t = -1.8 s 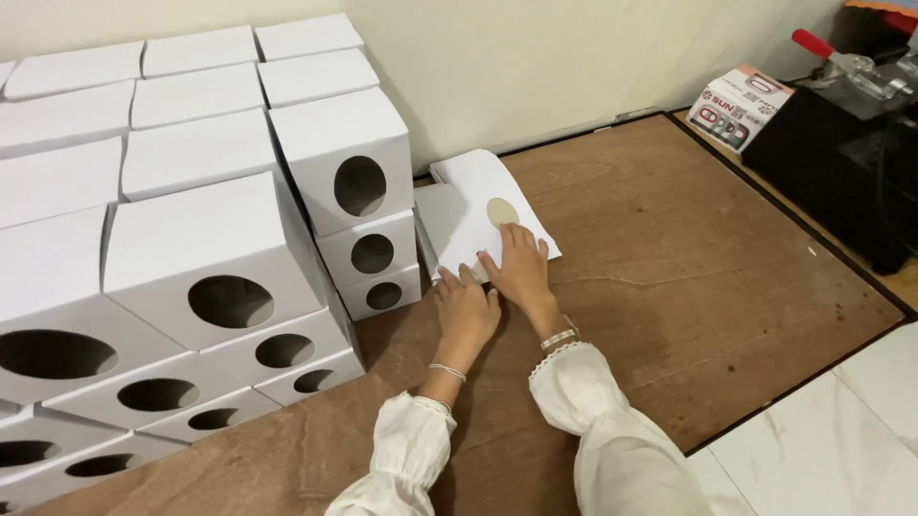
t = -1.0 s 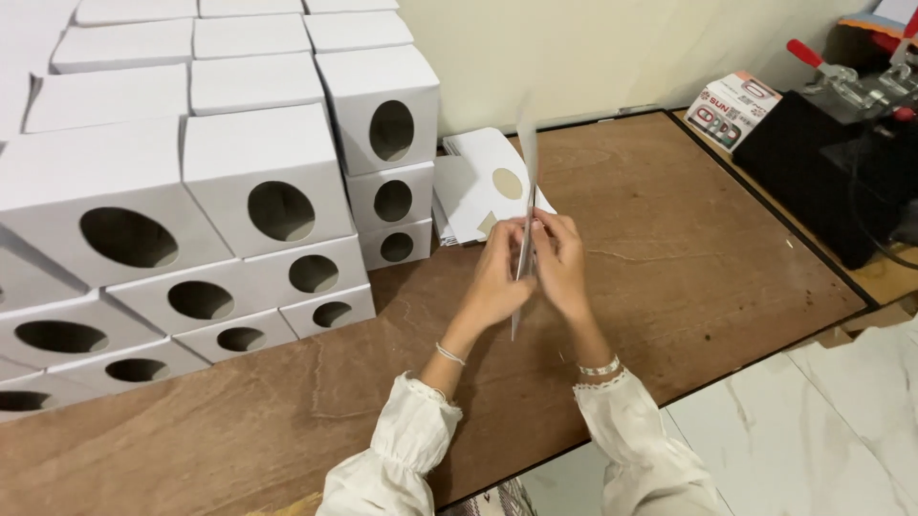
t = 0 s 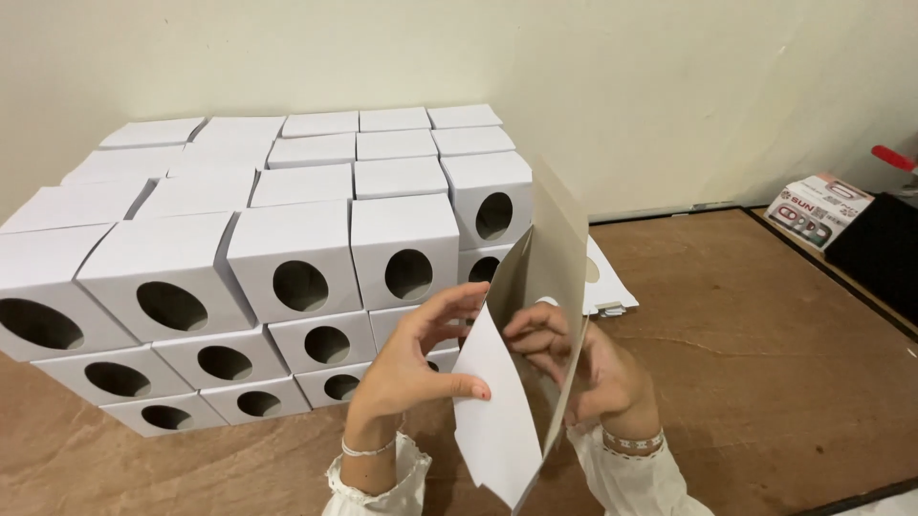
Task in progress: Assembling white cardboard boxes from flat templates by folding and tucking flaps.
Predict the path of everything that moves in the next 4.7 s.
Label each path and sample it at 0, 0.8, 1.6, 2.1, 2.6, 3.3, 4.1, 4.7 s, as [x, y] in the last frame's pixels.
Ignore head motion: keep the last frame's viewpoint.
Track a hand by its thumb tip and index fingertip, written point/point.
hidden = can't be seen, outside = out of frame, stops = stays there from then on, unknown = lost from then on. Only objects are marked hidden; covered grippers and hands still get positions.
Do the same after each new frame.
white cardboard box with oval window: [524, 358] [521, 298] [542, 317] [536, 340] [532, 343] [535, 357] [537, 330] [581, 358]
left hand: [490, 395]/[485, 292] [417, 321]/[421, 333] [520, 402]/[462, 311] [531, 411]/[509, 326] [533, 422]/[504, 335] [528, 425]/[515, 342] [526, 411]/[467, 314] [540, 466]/[480, 308]
right hand: [563, 419]/[513, 331] [571, 285]/[580, 299] [643, 284]/[645, 257] [579, 330]/[577, 305] [577, 339]/[578, 289] [548, 350]/[589, 389] [643, 339]/[623, 330] [690, 415]/[667, 329]

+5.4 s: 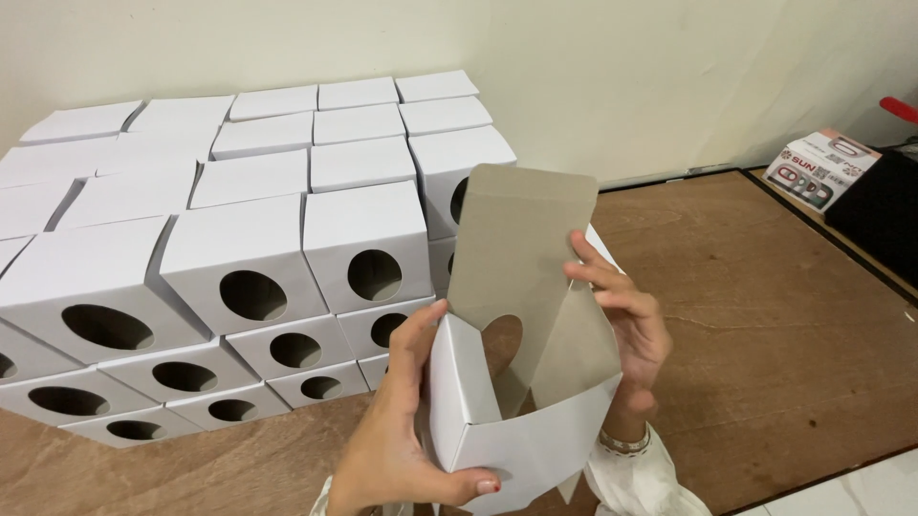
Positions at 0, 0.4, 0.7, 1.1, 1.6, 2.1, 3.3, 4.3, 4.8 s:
white cardboard box with oval window: [528, 373] [534, 387] [532, 398] [535, 426] [523, 440] [510, 443] [512, 431] [508, 447] [516, 447]
left hand: [493, 478]/[442, 301] [495, 412]/[460, 298] [448, 371]/[470, 316] [451, 417]/[445, 437] [415, 328]/[431, 292] [408, 324]/[490, 329] [479, 407]/[506, 364] [475, 375]/[474, 378] [483, 376]/[492, 389]
right hand: [653, 404]/[595, 300] [675, 368]/[597, 366] [676, 342]/[613, 371] [668, 355]/[594, 401] [682, 508]/[619, 468] [605, 503]/[595, 460] [527, 385]/[509, 385] [522, 381]/[520, 361] [547, 398]/[525, 385]

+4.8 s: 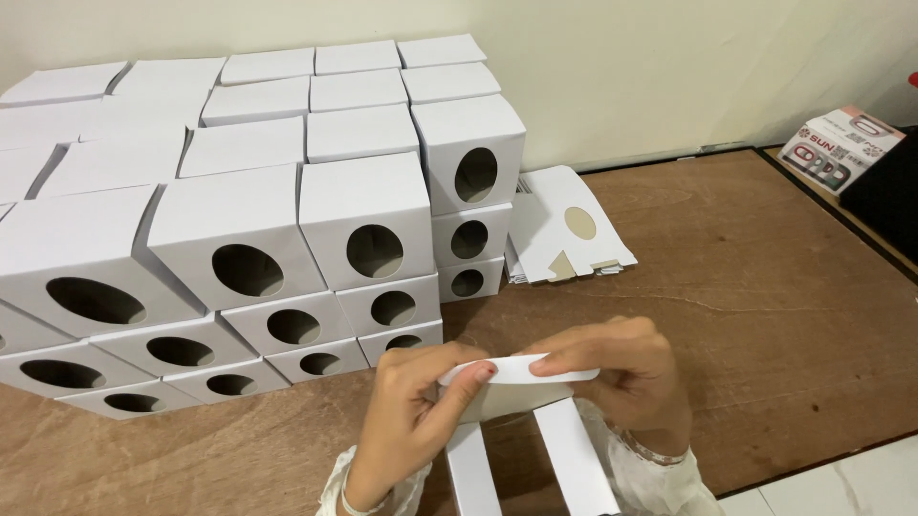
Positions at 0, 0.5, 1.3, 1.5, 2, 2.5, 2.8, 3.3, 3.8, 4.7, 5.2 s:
white cardboard box with oval window: [524, 437] [525, 323] [513, 324] [504, 324] [488, 308] [460, 302] [494, 318] [500, 313] [468, 349] [473, 312] [458, 339]
left hand: [491, 363]/[499, 376] [575, 438]/[469, 330] [551, 408]/[448, 278] [534, 410]/[429, 276] [535, 393]/[414, 268] [535, 374]/[491, 288] [562, 425]/[533, 338] [413, 354]/[429, 362] [428, 417]/[416, 430] [425, 377]/[431, 340] [410, 437]/[413, 443]
right hand: [558, 388]/[534, 373] [683, 268]/[699, 248] [580, 380]/[546, 361] [585, 417]/[558, 344] [557, 419]/[518, 331] [520, 348]/[525, 265] [533, 379]/[598, 239] [553, 400]/[623, 275] [578, 405]/[532, 293] [521, 391]/[548, 277] [527, 434]/[559, 292]

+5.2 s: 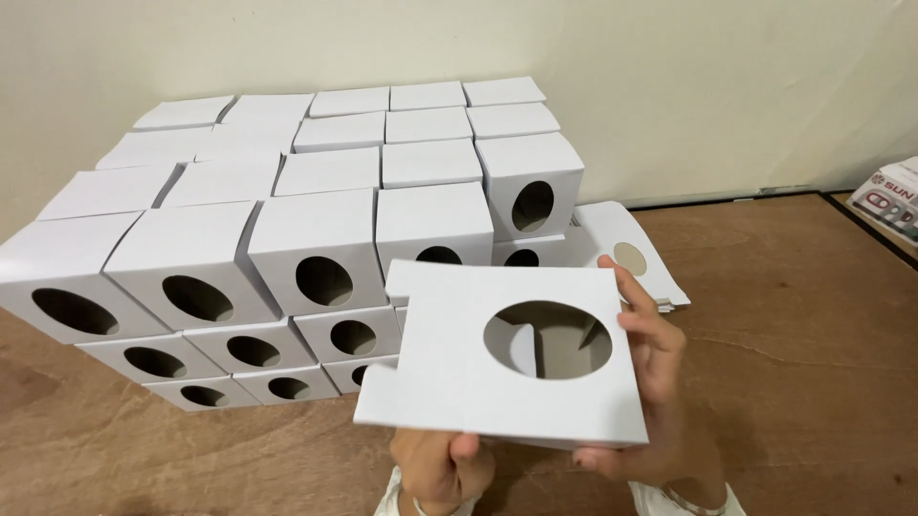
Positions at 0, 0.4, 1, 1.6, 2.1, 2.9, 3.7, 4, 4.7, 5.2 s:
white cardboard box with oval window: [516, 355] [565, 348] [551, 300] [552, 343] [518, 327] [555, 321] [559, 353] [556, 355] [536, 331] [547, 316]
left hand: [467, 443]/[463, 453] [505, 431]/[468, 413] [479, 331]/[414, 286] [507, 417]/[513, 387] [446, 346]/[457, 374] [410, 414]/[382, 426] [556, 480]/[533, 423] [484, 353]/[486, 316] [530, 338]/[509, 351] [545, 358]/[514, 360]
right hand: [580, 454]/[618, 318] [632, 392]/[674, 251] [555, 391]/[652, 311] [561, 430]/[642, 300] [527, 414]/[597, 293] [561, 381]/[634, 277] [600, 434]/[626, 276] [594, 431]/[642, 296] [542, 363]/[551, 328] [545, 358]/[632, 288]

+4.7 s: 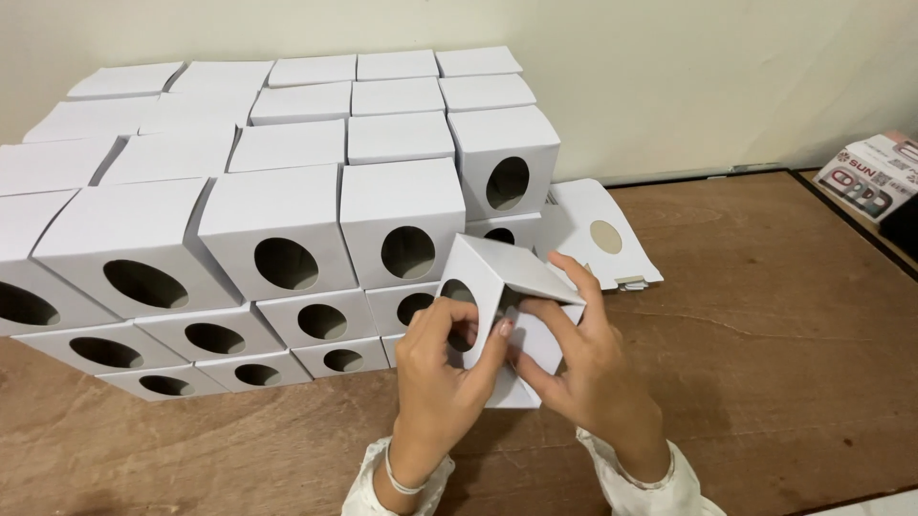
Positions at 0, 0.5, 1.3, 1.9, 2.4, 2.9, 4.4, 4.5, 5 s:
white cardboard box with oval window: [509, 315] hidden [584, 294] hidden hidden hidden [500, 324] [500, 324] [512, 323]
left hand: [503, 323]/[481, 337] [516, 343]/[486, 346] [549, 350]/[519, 353] [507, 349]/[505, 362] [510, 401]/[483, 379] [516, 392]/[498, 356] [505, 407]/[508, 362] [502, 401]/[505, 361] [568, 410]/[546, 379]
right hand: [515, 348]/[524, 312] [517, 344]/[605, 270] [557, 329]/[577, 293] [549, 351]/[586, 244] [584, 393]/[570, 250] [577, 379]/[576, 248] [518, 351]/[533, 289] [515, 350]/[532, 289] [569, 317]/[559, 279]

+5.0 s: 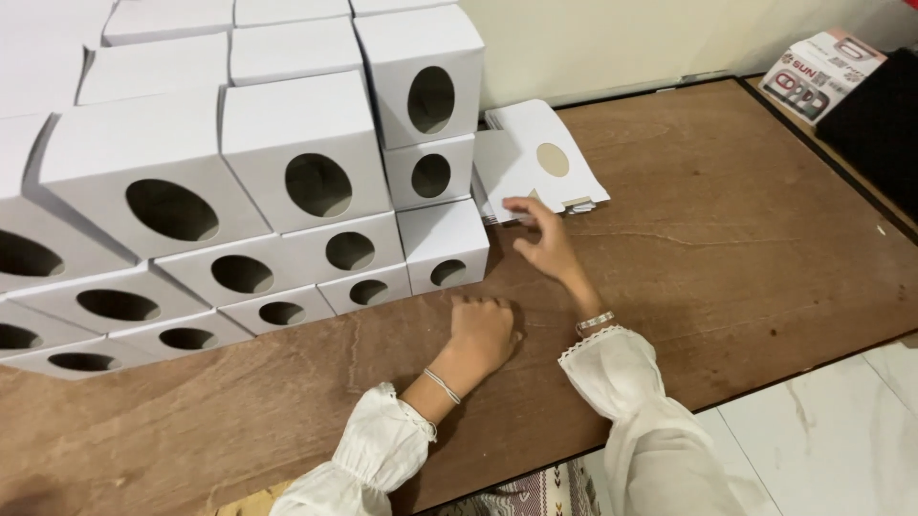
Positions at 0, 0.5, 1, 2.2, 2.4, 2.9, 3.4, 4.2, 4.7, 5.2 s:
white cardboard box template with oval window: [539, 162] [547, 165] [565, 191] [486, 265] [456, 300] [438, 230] [423, 208] [442, 197] [437, 258] [427, 244]
left hand: [519, 334]/[496, 307] [558, 266]/[540, 282] [508, 254]/[512, 234] [414, 462]/[410, 210] [334, 481]/[371, 214] [338, 289]/[360, 278] [279, 250]/[292, 294] [448, 331]/[392, 225] [473, 360]/[410, 296] [463, 340]/[404, 282]
right hand: [515, 244]/[502, 205] [529, 224]/[525, 212] [547, 399]/[525, 323] [505, 381]/[461, 211] [508, 431]/[432, 239] [507, 219]/[499, 200] [561, 191]/[573, 248] [647, 212]/[657, 172] [497, 287]/[482, 249] [446, 315]/[450, 267]

